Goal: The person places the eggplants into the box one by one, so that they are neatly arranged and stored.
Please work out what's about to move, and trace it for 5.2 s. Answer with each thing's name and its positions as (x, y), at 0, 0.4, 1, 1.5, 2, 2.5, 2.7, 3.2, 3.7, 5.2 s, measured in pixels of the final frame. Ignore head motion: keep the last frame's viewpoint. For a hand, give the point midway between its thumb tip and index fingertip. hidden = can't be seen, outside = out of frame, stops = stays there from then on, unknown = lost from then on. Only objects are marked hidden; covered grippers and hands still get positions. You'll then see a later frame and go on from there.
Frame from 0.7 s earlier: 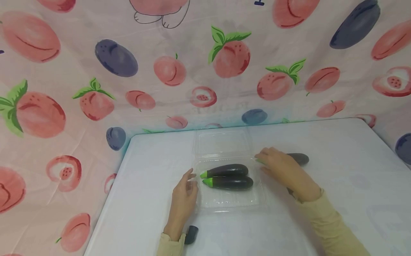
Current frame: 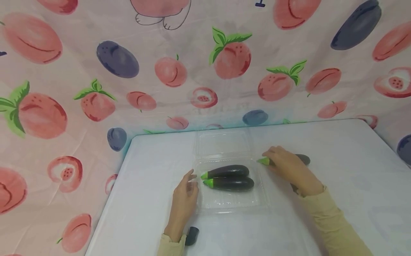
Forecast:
dark purple eggplant with green stem: (286, 161) (286, 161) (285, 159) (285, 159) (285, 159) (286, 161) (287, 161) (289, 161) (290, 161) (272, 165)
right hand: (267, 161) (269, 161) (269, 159) (269, 159) (270, 160) (270, 160) (271, 161) (273, 160) (274, 160) (256, 165)

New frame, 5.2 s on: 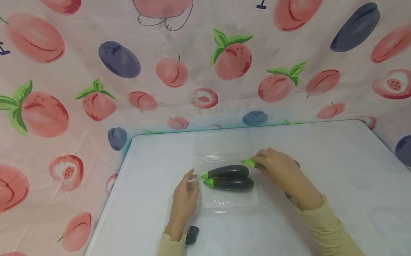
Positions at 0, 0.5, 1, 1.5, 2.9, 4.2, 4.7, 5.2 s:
dark purple eggplant with green stem: (272, 165) (267, 166) (259, 168) (252, 172) (236, 181) (234, 189) (233, 191) (232, 194)
right hand: (256, 165) (251, 166) (243, 167) (237, 169) (222, 180) (221, 190) (219, 192) (218, 194)

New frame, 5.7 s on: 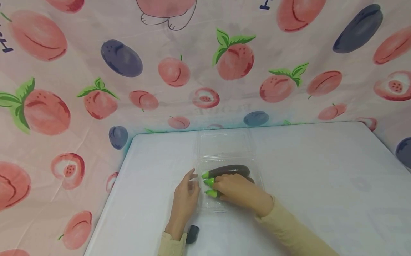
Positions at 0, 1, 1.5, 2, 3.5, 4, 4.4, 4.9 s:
right hand: (219, 195) (219, 196) (218, 196) (218, 195) (234, 168) (243, 157) (249, 152) (251, 148)

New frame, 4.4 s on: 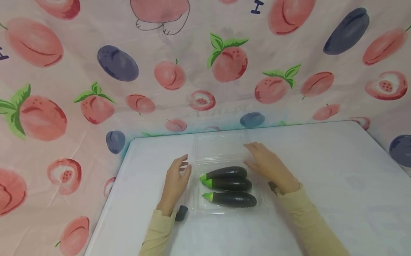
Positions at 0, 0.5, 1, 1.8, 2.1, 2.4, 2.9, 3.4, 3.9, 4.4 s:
right hand: (246, 153) (248, 149) (249, 149) (249, 151) (249, 151) (249, 150) (250, 148) (252, 146) stops

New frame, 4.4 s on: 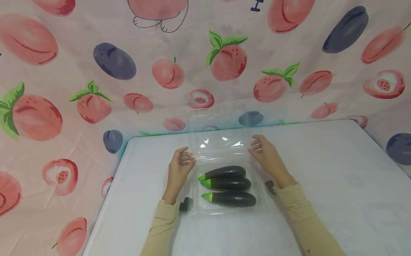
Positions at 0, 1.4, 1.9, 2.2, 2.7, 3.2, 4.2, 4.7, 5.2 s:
clear plastic clamshell box: (225, 176) (226, 177) (226, 178) (226, 179) (227, 180) (227, 182) stops
left hand: (192, 154) (191, 154) (192, 157) (192, 158) (192, 160) (191, 163) (190, 165) (192, 168) (192, 171)
right hand: (251, 142) (253, 147) (254, 151) (254, 152) (254, 153) (255, 156) (258, 160) (258, 163) (260, 165)

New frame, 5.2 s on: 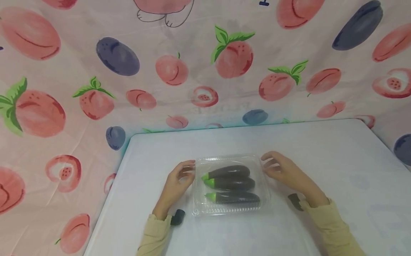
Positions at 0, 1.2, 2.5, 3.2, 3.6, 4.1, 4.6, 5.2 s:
left hand: (195, 169) (194, 180) (196, 194) (196, 192) (196, 192) (198, 197) (198, 198) (199, 201)
right hand: (264, 165) (264, 166) (266, 169) (269, 180) (271, 185) (270, 184) (270, 185) (270, 192)

